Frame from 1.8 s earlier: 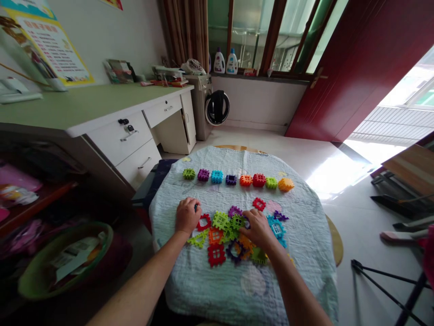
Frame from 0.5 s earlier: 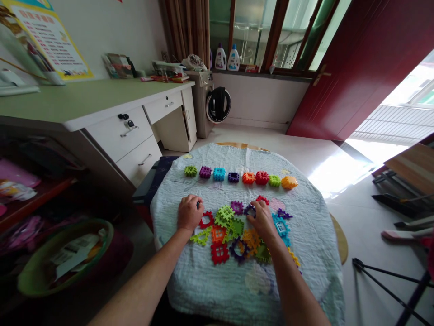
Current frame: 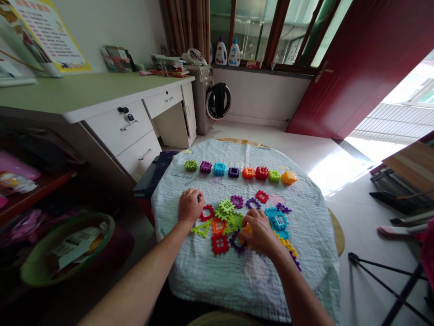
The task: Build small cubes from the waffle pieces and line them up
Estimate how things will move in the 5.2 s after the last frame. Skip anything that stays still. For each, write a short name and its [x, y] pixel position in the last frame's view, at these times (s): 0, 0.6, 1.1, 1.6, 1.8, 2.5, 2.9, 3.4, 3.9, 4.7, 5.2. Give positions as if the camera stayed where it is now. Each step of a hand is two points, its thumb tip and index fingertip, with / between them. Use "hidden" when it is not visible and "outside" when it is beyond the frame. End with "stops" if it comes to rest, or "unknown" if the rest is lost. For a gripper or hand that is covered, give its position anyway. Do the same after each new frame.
dark purple waffle piece with round hole: [253, 205] [253, 205] [251, 207] [252, 203] [252, 204] [241, 175] [232, 170] [232, 170] hidden hidden hidden
dark purple waffle piece with round hole: [237, 241] [257, 203] [251, 204] [252, 201] [252, 202] [241, 174] [232, 169] stops
light blue waffle piece: [273, 216] [273, 216] [273, 216] [273, 216] [273, 216] [273, 216] [273, 216] [273, 216] [273, 216] [272, 213] [259, 206]
light blue window waffle piece: [279, 221] [279, 221] [279, 221] [279, 221] [279, 221] [279, 221] [279, 221] [279, 221] [279, 221] [270, 214] [264, 210]
light blue waffle piece: [282, 233] [282, 233] [282, 233] [282, 233] [282, 233] [282, 233] [282, 233] [282, 233] [282, 233] [272, 224] [265, 218]
right hand: [243, 232]/[243, 229] [255, 205]/[255, 207] [249, 210]/[252, 202] [251, 205]/[254, 198] [250, 205]/[254, 199] [241, 181]/[240, 171] [234, 174]/[233, 167] [234, 175]/[232, 167] [270, 192]/[272, 186] [278, 207]/[274, 206] [267, 194]/[263, 194]

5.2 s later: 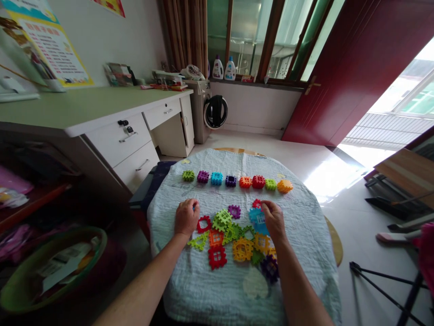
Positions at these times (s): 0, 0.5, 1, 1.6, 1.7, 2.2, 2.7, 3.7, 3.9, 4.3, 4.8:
light blue waffle piece: [256, 216] [253, 215] [256, 211] [256, 211] [256, 211] [256, 211] [256, 211] [247, 202] stops
light blue window waffle piece: [261, 220] [260, 220] [269, 216] [271, 222] [271, 223] [271, 222] [271, 219] [255, 208] [256, 210] [260, 207] [255, 215]
left hand: [197, 205]/[198, 206] [198, 207]/[199, 209] [198, 208]/[199, 209] [189, 200]/[195, 202] [186, 200]/[193, 201] [188, 199]/[194, 202] [190, 199]/[195, 203] [195, 200]/[196, 203] [196, 201]/[196, 203] [197, 201]/[196, 203] [185, 198]/[191, 200]
right hand: [263, 204]/[260, 204] [262, 222]/[266, 220] [272, 218]/[274, 216] [282, 217]/[280, 217] [280, 218]/[279, 217] [274, 222]/[276, 219] [270, 225]/[274, 217] [250, 204]/[253, 189] [256, 211]/[257, 203] [262, 211]/[260, 209] [255, 221]/[254, 211]

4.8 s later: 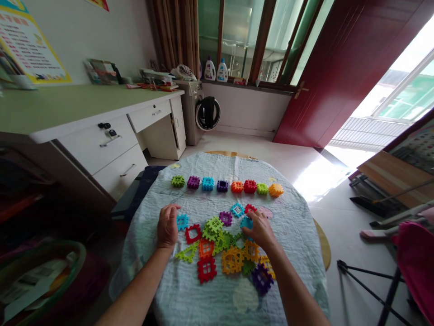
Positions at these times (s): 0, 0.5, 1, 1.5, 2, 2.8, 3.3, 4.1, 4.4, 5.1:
light blue waffle piece: [237, 210] [236, 210] [237, 205] [208, 181] [206, 181] hidden hidden hidden hidden hidden
light blue window waffle piece: [247, 222] [236, 208] [237, 204] [209, 180] stops
light blue window waffle piece: [182, 222] [182, 222] [182, 222] [182, 222] [182, 222] [178, 223] [190, 213] stops
lime green waffle piece: [213, 229] [213, 229] [213, 229] [213, 229] [213, 229] [213, 229] [213, 229] [203, 219] [193, 224] [192, 227]
lime green window waffle piece: hidden hidden hidden hidden hidden hidden hidden [204, 224] [193, 229] [198, 233]
left hand: [172, 208]/[179, 209] [177, 208]/[181, 209] [176, 208]/[181, 208] [173, 208]/[180, 208] [170, 209]/[179, 209] [177, 231]/[178, 214] [193, 221]/[190, 211] [205, 224]/[203, 213] [196, 230]/[192, 216] [194, 225]/[194, 222]
right hand: [246, 227]/[245, 217] [234, 211]/[239, 205] [238, 211]/[239, 197] [213, 187]/[210, 175] [211, 187]/[205, 174] [272, 227]/[272, 220] [264, 225]/[269, 220] stops

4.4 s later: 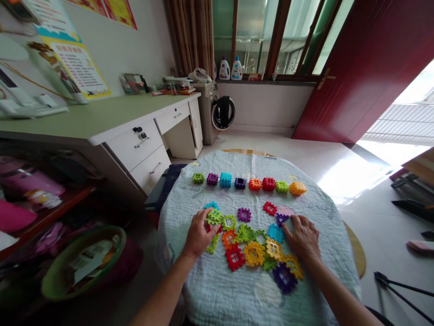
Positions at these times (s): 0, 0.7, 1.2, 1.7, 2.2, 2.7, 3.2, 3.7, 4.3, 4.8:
lime green waffle piece: [214, 217] [213, 219] [207, 217] [212, 227] [208, 221] [205, 215] [213, 223] [215, 223] [193, 189] [198, 175]
lime green window waffle piece: [216, 220] [221, 224] [221, 224] [221, 224] [221, 224] [221, 224] [216, 225] [218, 224] [195, 189] [199, 175]
left hand: [216, 223]/[212, 210] [215, 218]/[215, 216] [205, 214]/[205, 211] [213, 235]/[216, 228] [225, 227]/[228, 210] [209, 219]/[206, 206] [216, 228]/[211, 214] [217, 227]/[212, 214] [195, 195]/[195, 182] [194, 179]/[200, 169]

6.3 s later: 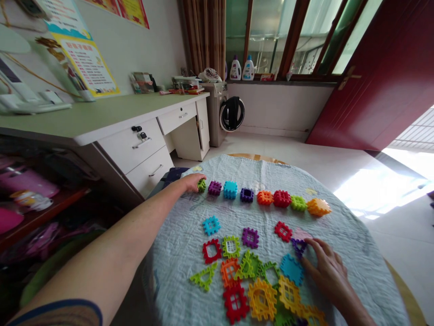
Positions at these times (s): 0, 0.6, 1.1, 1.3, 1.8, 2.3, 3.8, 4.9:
light blue waffle piece: [292, 269] [292, 269] [292, 269] [292, 269] [292, 269] [292, 269] [284, 257] [212, 224]
left hand: [195, 190]/[206, 181] [196, 192]/[207, 184] [196, 192]/[208, 183] [196, 192]/[209, 179] [198, 205]/[201, 188] [207, 229]/[207, 219] [210, 232]/[211, 217] [198, 230]/[204, 216]
right hand: [304, 254]/[304, 241] [304, 255]/[304, 241] [304, 254]/[305, 241] [304, 254]/[305, 241] [303, 254]/[304, 241] [312, 255]/[308, 240] [286, 264]/[281, 251] [216, 232]/[209, 218]

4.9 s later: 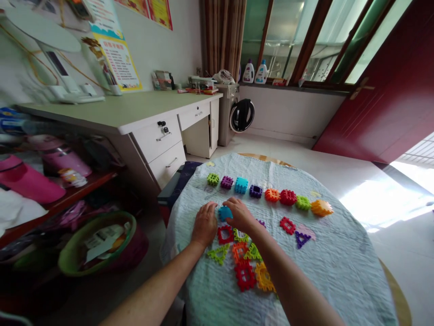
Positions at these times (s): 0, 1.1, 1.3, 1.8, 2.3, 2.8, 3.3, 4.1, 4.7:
light blue waffle piece: [225, 213] [243, 180] stops
light blue window waffle piece: [222, 216] [243, 183] [242, 183] hidden hidden hidden hidden hidden hidden
right hand: [228, 219]/[222, 207] [242, 185]/[245, 175] [241, 185]/[243, 176] [247, 189]/[248, 176] [250, 190]/[248, 183] [252, 189]/[252, 182] [272, 227]/[270, 222] [262, 236]/[262, 221] [259, 232]/[258, 221]

